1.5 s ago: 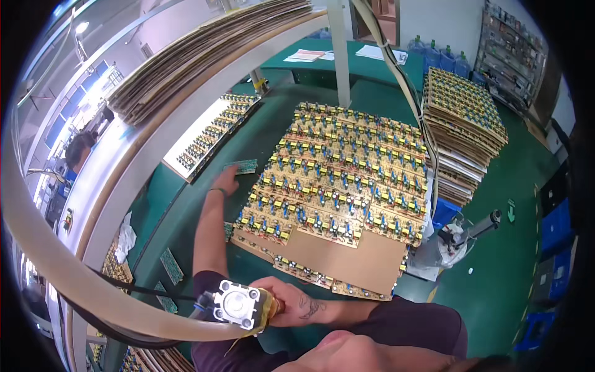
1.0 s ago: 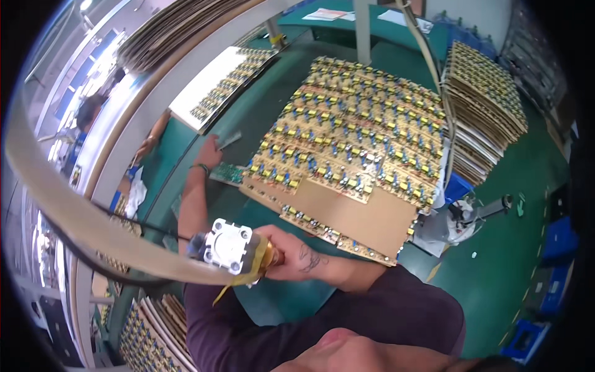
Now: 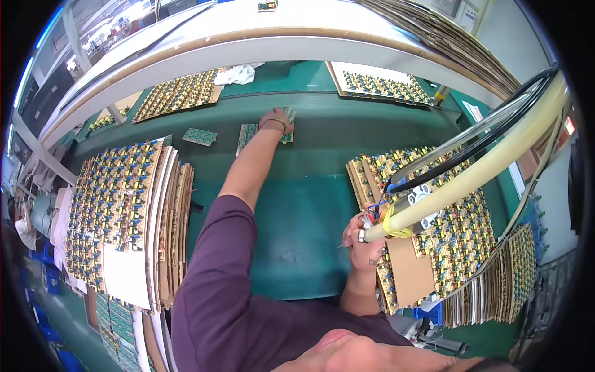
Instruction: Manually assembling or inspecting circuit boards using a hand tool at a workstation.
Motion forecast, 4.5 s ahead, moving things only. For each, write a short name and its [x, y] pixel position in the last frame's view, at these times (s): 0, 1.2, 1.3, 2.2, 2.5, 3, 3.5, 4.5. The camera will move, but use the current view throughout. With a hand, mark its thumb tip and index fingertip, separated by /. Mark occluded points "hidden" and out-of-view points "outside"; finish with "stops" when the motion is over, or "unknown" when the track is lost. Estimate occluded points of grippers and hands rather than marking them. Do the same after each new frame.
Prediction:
glue dispenser gun with hose: [390, 219] [396, 216] [400, 216] [394, 233] stops
bunch of circuit boards: [286, 119] [309, 129] [315, 128] [433, 348] [449, 320] [422, 266] [429, 257] [431, 237]
left hand: [291, 128]/[274, 108] [315, 147]/[306, 116] [322, 145]/[310, 111] [402, 359]/[445, 345] [413, 341]/[449, 307] [370, 309]/[392, 297] [369, 307]/[391, 295] [378, 298]/[397, 272]
right hand: [349, 225]/[366, 202] [365, 230]/[372, 196] [372, 227]/[379, 194] [417, 352]/[449, 318] [426, 334]/[455, 299] [413, 285]/[437, 261] [420, 274]/[444, 252] [417, 252]/[446, 232]

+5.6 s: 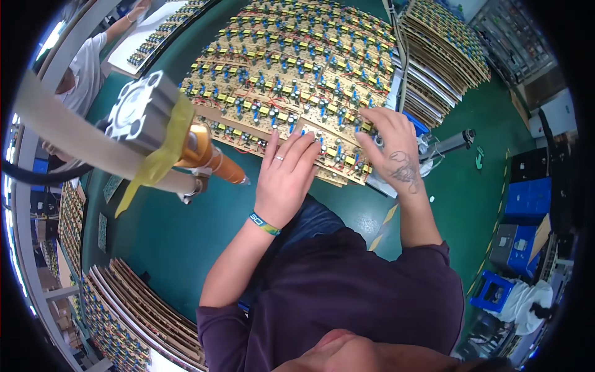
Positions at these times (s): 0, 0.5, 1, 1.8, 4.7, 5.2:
brown cardboard sheet: hidden hidden hidden hidden outside [287, 22]
left hand: [311, 166]/[318, 143] [316, 165]/[317, 138] [341, 170]/[324, 132] [338, 159]/[337, 147] [190, 166]/[198, 171] [189, 166]/[196, 170]
right hand: [363, 136]/[369, 113] [363, 127]/[361, 114] [364, 129]/[360, 106] [410, 114]/[387, 97] outside [353, 108]/[335, 85]

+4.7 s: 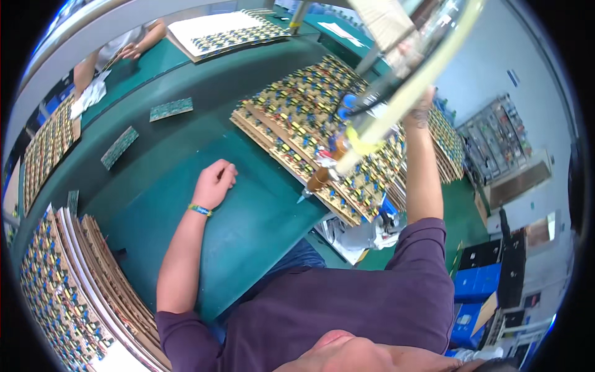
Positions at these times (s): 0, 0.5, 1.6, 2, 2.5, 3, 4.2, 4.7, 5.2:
glue dispenser gun with hose: [339, 156] [339, 156] [339, 156] [328, 163] [310, 186] [299, 171] [289, 155] [300, 181] [316, 199]
brown cardboard sheet: [390, 28] [352, 97] [322, 127] stops
circuit board with red wire: [171, 109] [171, 109] [191, 100] [184, 107] [208, 168] [220, 267] [217, 235] [229, 258] [223, 266]
left hand: [231, 167]/[232, 176] [227, 167]/[229, 174] [193, 111]/[194, 96] [190, 116]/[184, 96] [220, 186]/[196, 158] [244, 280]/[207, 254] [234, 243]/[207, 225] [241, 266]/[215, 244] [236, 273]/[208, 250]
right hand: [405, 66]/[406, 51] [382, 173]/[381, 155] [404, 217]/[390, 189] [339, 211]/[347, 163] [289, 201]/[281, 160] [280, 193]/[254, 158] [296, 180]/[284, 155] [294, 206]/[276, 176] [299, 215]/[275, 185]

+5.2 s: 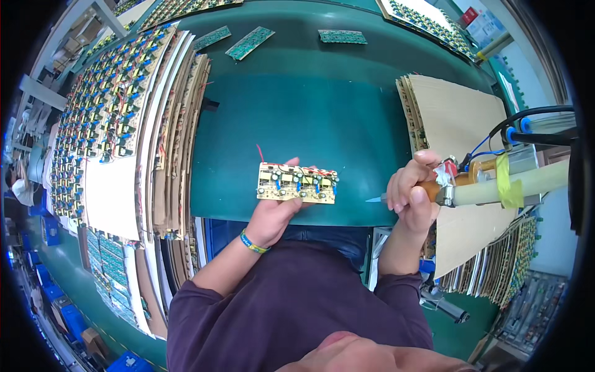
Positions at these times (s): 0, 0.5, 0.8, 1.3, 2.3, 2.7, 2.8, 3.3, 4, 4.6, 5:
glue dispenser gun with hose: [456, 186] [464, 217] [470, 182] [472, 179] [468, 184] [466, 184] [465, 187] [468, 188] [471, 184] [465, 190] [465, 193]
circuit board with red wire: [297, 183] [307, 183] [302, 189] [310, 198] [318, 203] [320, 205] [321, 205] [320, 206] [314, 202] [316, 206] [316, 207]
left hand: [303, 199]/[297, 161] [311, 200]/[298, 159] [309, 207]/[300, 166] [315, 214]/[309, 173] [322, 220]/[320, 180] [325, 223]/[323, 182] [325, 224]/[322, 182] [324, 223]/[322, 182] [316, 217]/[313, 179] [317, 222]/[316, 183] [317, 223]/[317, 184]
right hand: [421, 192]/[420, 149] [425, 232]/[427, 182] [422, 191]/[411, 139] [417, 176]/[406, 130] [413, 185]/[404, 129] [412, 185]/[403, 133] [410, 188]/[402, 135] [420, 194]/[414, 125] [428, 188]/[420, 136] [421, 194]/[414, 149] [422, 194]/[415, 152]

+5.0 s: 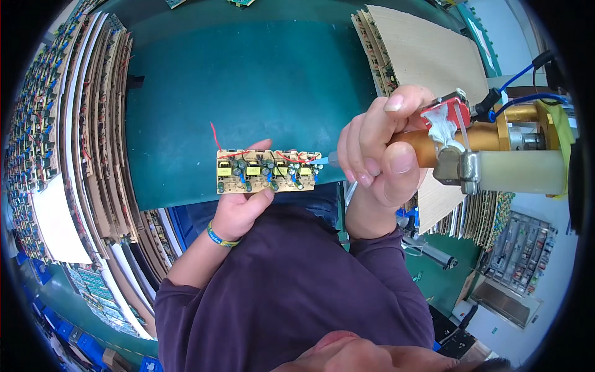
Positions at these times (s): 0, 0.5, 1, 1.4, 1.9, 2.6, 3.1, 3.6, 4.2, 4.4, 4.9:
glue dispenser gun with hose: [457, 146] [461, 144] [456, 144] [453, 146] [454, 146] [455, 152] [460, 149] [457, 153] [456, 136] [447, 138] [448, 144]
circuit board with red wire: [268, 171] [276, 171] [279, 172] [278, 173] [285, 176] [287, 178] [293, 178] [294, 180] [291, 171] [292, 172] [293, 177]
left hand: [272, 190]/[265, 143] [280, 190]/[277, 144] [284, 193]/[284, 147] [285, 194]/[285, 148] [289, 195]/[292, 154] [290, 195]/[298, 156] [294, 199]/[304, 157] [297, 201]/[307, 158] [294, 197]/[300, 153] [295, 199]/[298, 154] [297, 202]/[301, 154]
right hand: [409, 154]/[392, 90] [412, 158]/[389, 56] [401, 157]/[385, 89] [403, 158]/[384, 88] [401, 163]/[376, 50] [400, 173]/[372, 90] [398, 176]/[361, 44] [397, 179]/[366, 94] [405, 166]/[364, 36] [394, 167]/[353, 41] [390, 174]/[351, 62]

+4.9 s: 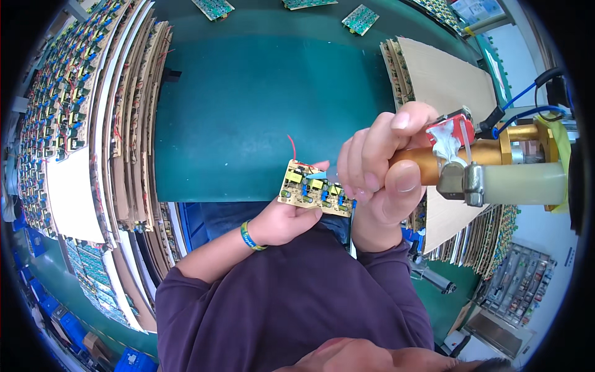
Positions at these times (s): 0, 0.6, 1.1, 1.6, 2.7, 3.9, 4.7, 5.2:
glue dispenser gun with hose: [460, 163] [466, 165] [462, 168] [458, 174] [458, 178] [464, 175] [466, 177] [472, 172]
circuit board with red wire: [316, 189] [311, 186] [312, 186] [321, 186] [320, 186] [312, 183] [305, 179] [301, 177]
left hand: [317, 213]/[325, 168] [311, 205]/[318, 159] [314, 208]/[320, 159] [326, 212]/[327, 169] [325, 211]/[324, 167] [320, 206]/[317, 158] unknown
right hand: [419, 181]/[395, 94] [434, 178]/[416, 97] [430, 182]/[416, 92] [422, 200]/[400, 88] [427, 204]/[407, 78] [432, 196]/[413, 96] [432, 196]/[418, 126] [444, 187]/[432, 112]

